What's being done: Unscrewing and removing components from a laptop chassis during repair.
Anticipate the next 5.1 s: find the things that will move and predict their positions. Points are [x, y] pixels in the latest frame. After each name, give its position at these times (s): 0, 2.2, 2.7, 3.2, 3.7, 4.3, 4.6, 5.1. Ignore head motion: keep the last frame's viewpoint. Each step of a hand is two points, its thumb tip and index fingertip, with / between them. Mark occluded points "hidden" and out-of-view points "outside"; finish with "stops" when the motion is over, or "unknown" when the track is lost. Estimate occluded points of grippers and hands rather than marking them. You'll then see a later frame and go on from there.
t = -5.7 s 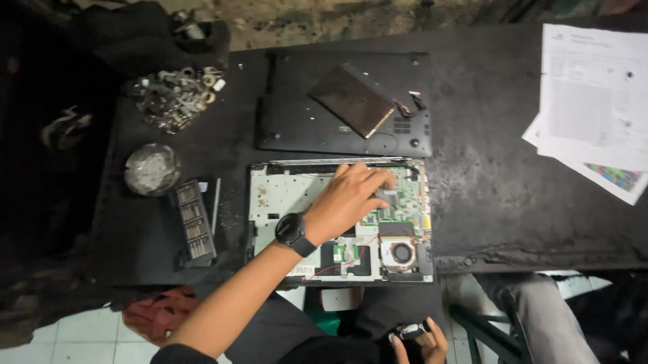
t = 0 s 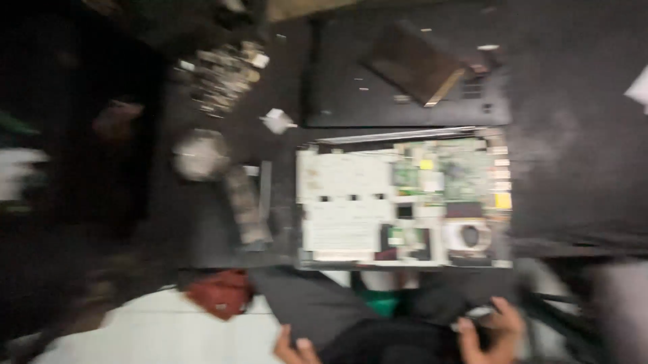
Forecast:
black and white screwdriver: [484, 322] hidden [585, 232] [581, 220] [561, 249] [558, 248] [547, 250] [528, 257]
right hand: [462, 321]/[497, 302] outside [553, 251]/[557, 226] [563, 225]/[625, 204] [536, 251]/[606, 241] [531, 249]/[596, 238] [528, 252]/[581, 242] [514, 258]/[552, 265]

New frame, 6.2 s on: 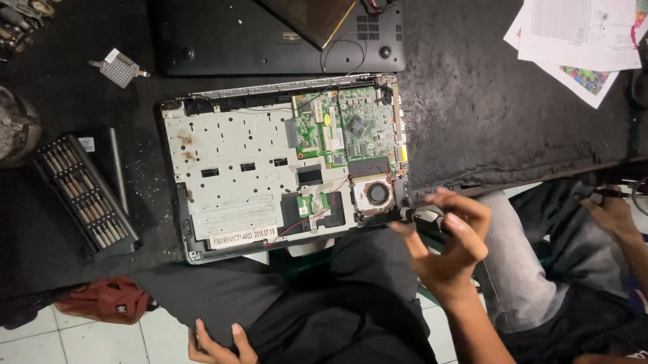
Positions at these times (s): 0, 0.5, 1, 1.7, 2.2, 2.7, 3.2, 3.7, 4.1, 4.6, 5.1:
black and white screwdriver: [428, 216] [431, 217] [433, 217] [463, 226] [416, 264] [396, 260] [386, 259] [418, 199] [403, 206] [385, 218] [375, 224]
left hand: [233, 325]/[200, 323] [233, 325]/[199, 323] [232, 325]/[199, 323] [258, 312]/[268, 303] [345, 270]/[349, 270] [218, 33]/[216, 4] [196, 37]/outside [224, 309]/[208, 309] [226, 326]/[199, 331] stops
right hand: [403, 217]/[452, 218] [407, 219]/[459, 217] [412, 217]/[460, 218] [436, 232]/[514, 211] [398, 274]/[456, 234] unknown

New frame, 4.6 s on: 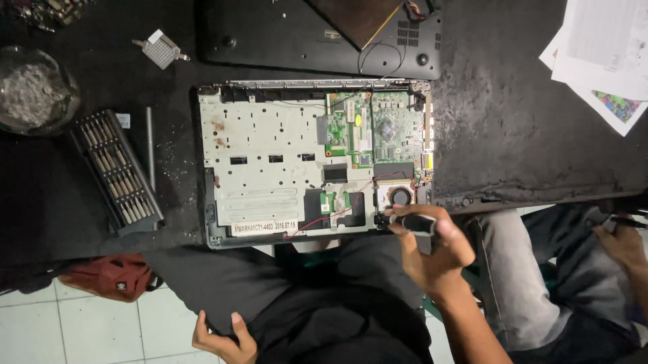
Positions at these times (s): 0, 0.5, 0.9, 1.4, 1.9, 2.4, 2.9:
right hand: [400, 220]/[443, 224] [397, 234]/[420, 240] [401, 231]/[438, 221] [396, 226]/[437, 228] [397, 228]/[439, 230] [388, 231]/[438, 235] [403, 225]/[450, 223]

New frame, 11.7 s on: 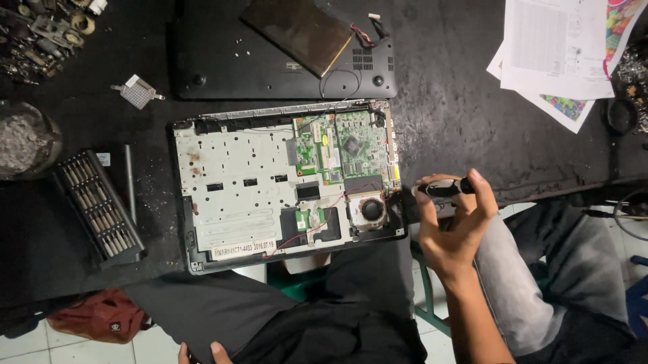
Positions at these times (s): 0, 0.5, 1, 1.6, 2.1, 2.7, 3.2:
black and white screwdriver: [440, 189] [452, 205] [341, 303] [377, 289] [354, 271] [415, 281] [418, 210]
right hand: [416, 193]/[473, 172] [429, 212]/[502, 186] [330, 312]/[358, 270] [364, 303]/[393, 260] [347, 273]/[358, 251] [409, 268]/[415, 252] [396, 195]/[392, 186]

